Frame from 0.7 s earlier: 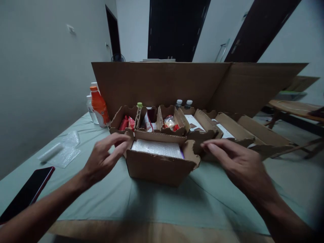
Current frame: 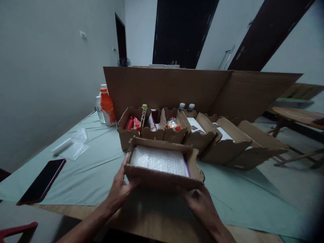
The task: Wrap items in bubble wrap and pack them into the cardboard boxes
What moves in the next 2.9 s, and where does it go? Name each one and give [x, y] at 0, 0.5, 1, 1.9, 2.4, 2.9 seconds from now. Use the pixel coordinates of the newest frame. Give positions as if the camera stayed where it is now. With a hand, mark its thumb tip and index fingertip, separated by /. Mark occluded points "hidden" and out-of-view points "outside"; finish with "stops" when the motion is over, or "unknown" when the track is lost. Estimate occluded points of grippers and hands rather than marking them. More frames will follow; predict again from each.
open cardboard box containing a bubble-wrapped item: [162, 166] [193, 166] [159, 159] [89, 151] [110, 127] [114, 126]
left hand: [136, 176]/[127, 156] [157, 170]/[147, 143] [131, 171]/[119, 149] [90, 176]/[65, 163] [116, 143]/[95, 134] [116, 143]/[100, 137]

